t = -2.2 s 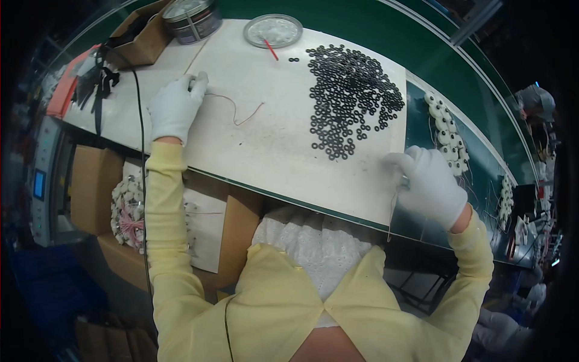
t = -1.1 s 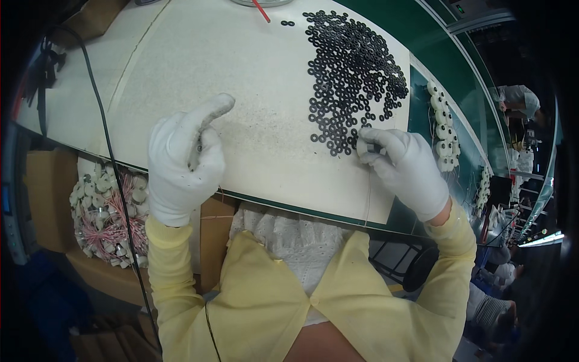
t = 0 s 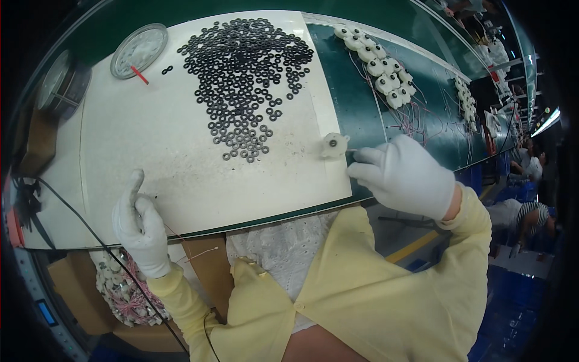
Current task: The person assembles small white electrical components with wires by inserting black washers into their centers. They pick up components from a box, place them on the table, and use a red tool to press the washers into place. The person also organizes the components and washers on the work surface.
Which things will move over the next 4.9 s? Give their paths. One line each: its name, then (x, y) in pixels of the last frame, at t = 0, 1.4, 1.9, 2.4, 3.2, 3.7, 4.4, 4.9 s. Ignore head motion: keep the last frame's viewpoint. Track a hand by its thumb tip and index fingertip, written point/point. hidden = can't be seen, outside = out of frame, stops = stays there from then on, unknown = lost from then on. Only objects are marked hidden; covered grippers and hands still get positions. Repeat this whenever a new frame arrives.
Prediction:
white wired motor component: (334, 144) (380, 53) hidden hidden hidden hidden hidden hidden
white wired motor component: hidden hidden hidden (370, 147) (381, 184) (377, 192) (371, 198) (365, 189)
bunch of white motors with pink wires: (131, 291) (131, 291) (131, 291) (131, 291) (145, 272) (163, 275) (85, 354) (56, 209)
left hand: (140, 201)/(136, 174) (131, 206)/(129, 181) (209, 253)/(213, 228) (173, 221)/(164, 211) (147, 269)/(147, 274) (163, 274)/(169, 268) unknown
right hand: (373, 170)/(360, 160) (386, 53)/(371, 44) outside (363, 109)/(337, 140) (394, 157)/(364, 174) (392, 172)/(357, 183) (387, 177)/(353, 184) (377, 164)/(346, 171)

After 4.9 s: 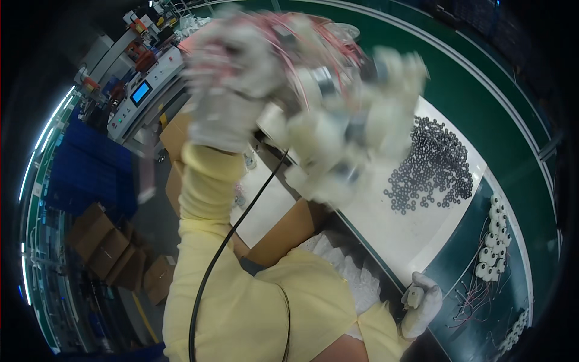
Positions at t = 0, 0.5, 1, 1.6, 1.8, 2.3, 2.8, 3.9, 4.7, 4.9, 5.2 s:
white wired motor component: (413, 297) (411, 296) (414, 298) (415, 297) (427, 295) (441, 260) (453, 202) (449, 198) (449, 209) (492, 228) (525, 302)
bunch of white motors with pink wires: (330, 100) (314, 96) (310, 97) (310, 97) (310, 97) (313, 97) (332, 118) (329, 119) (327, 112) (326, 110) (319, 107)
left hand: (206, 46)/(225, 37) (296, 51)/(308, 62) (237, 83)/(242, 84) (226, 163)/(216, 160) (242, 135)/(234, 123) (313, 69)/(317, 57) (325, 91)/(334, 81) (324, 89)/(332, 84) (317, 90)/(324, 77) (314, 89)/(321, 76) (303, 89)/(309, 78)
right hand: (436, 288)/(416, 278) (435, 285)/(414, 278) (432, 292)/(414, 284) (431, 298)/(416, 284) (438, 297)/(428, 285) (444, 266)/(444, 249) (458, 219)/(460, 208) (456, 213)/(457, 204) (450, 219)/(453, 207) (499, 238)/(485, 224) unknown

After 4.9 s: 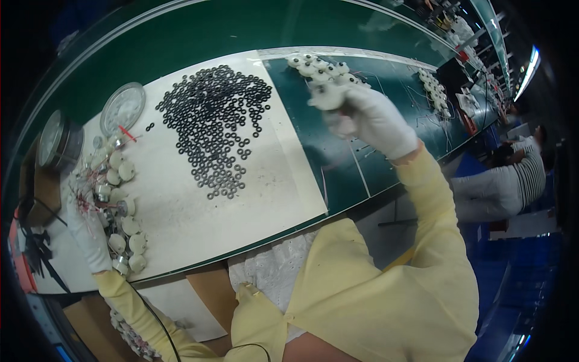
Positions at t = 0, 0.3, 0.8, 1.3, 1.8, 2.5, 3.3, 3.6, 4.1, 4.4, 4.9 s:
white wired motor component: (327, 95) (438, 92) (336, 53) (331, 59) stops
bunch of white motors with pink wires: (110, 201) (107, 204) (105, 211) (107, 213) (112, 206) (111, 205) (112, 203) (115, 203) (106, 209) (100, 215) (102, 216)
small red-handled brush: (127, 133) (127, 133) (127, 133) (127, 133) (127, 133) (124, 123) (129, 104) (126, 105) (329, 28) (332, 49) (325, 50)
left hand: (86, 206)/(76, 189) (83, 214)/(76, 200) (83, 219)/(78, 208) (84, 217)/(81, 208) (83, 206)/(82, 194) (71, 199)/(67, 189) (72, 196)/(70, 186) (73, 197)/(65, 189) (65, 210)/(66, 200) (63, 217)/(59, 213) (61, 227)/(53, 227)
right hand: (340, 85)/(312, 90) (451, 81)/(407, 89) (337, 56)/(324, 53) (332, 59)/(321, 58) (319, 19)/(308, 9) (126, 121)/(121, 121) (126, 98)/(128, 101) (135, 75)/(128, 91) (370, 22)/(348, 17) (364, 42)/(347, 41) (354, 44)/(337, 43)

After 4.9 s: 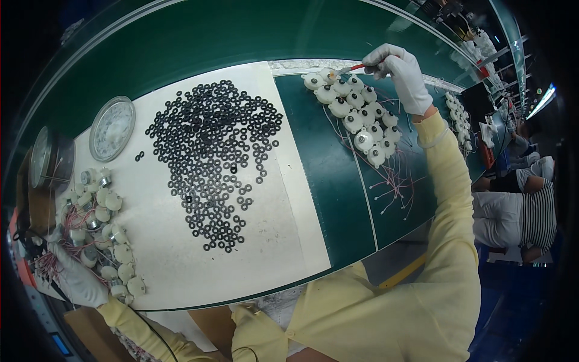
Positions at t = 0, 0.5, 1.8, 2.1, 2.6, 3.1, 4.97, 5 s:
small red-handled brush: (350, 69) (350, 70) (333, 74) (337, 75) (348, 80) (352, 84) (364, 77) (360, 78)
left hand: (58, 251)/(51, 246) (58, 254)/(43, 247) (53, 246)/(46, 239) (56, 249)/(44, 241) (61, 251)/(45, 238) (61, 250)/(44, 236) (65, 244)/(51, 234) (64, 245)/(51, 235)
right hand: (385, 64)/(366, 60) (383, 66)/(364, 62) (368, 67)/(348, 66) (371, 70)/(351, 68) (381, 79)/(361, 72) (386, 84)/(366, 77) (393, 80)/(375, 71) (391, 81)/(373, 73)

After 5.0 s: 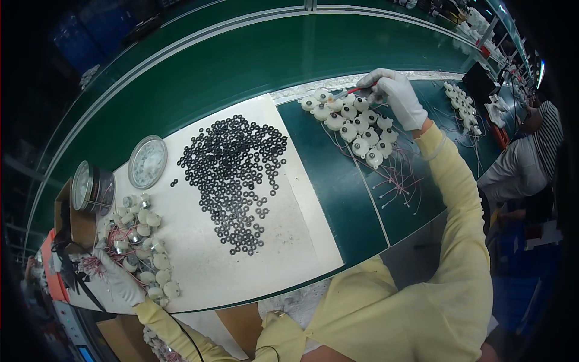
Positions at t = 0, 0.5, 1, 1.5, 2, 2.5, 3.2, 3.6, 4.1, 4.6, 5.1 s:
small red-handled brush: (349, 91) (351, 98) (352, 91) (358, 92) (360, 91) (363, 88) (378, 82) (380, 95) (380, 100) (365, 87) (374, 94)
right hand: (379, 87)/(361, 84) (380, 92)/(362, 91) (377, 87)/(361, 84) (383, 89)/(367, 84) (383, 86)/(367, 83) (385, 86)/(370, 81) (403, 84)/(389, 78) (405, 93)/(393, 91) (406, 97)/(393, 95) (391, 84)/(375, 82) (399, 91)/(384, 89)

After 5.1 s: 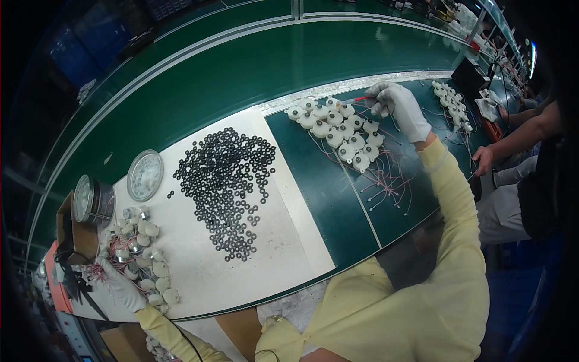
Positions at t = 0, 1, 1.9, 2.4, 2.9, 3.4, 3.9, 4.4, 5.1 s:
small red-handled brush: (359, 99) (358, 107) (343, 116) (353, 125) (348, 127) (356, 120) (342, 116) (364, 107) (363, 116)
right hand: (383, 94)/(369, 93) (383, 101)/(369, 103) (370, 107)/(354, 109) (382, 117)/(367, 118) (377, 121)/(362, 121) (385, 113)/(368, 112) (369, 107)/(352, 108) (390, 94)/(372, 99) (383, 96)/(369, 105)

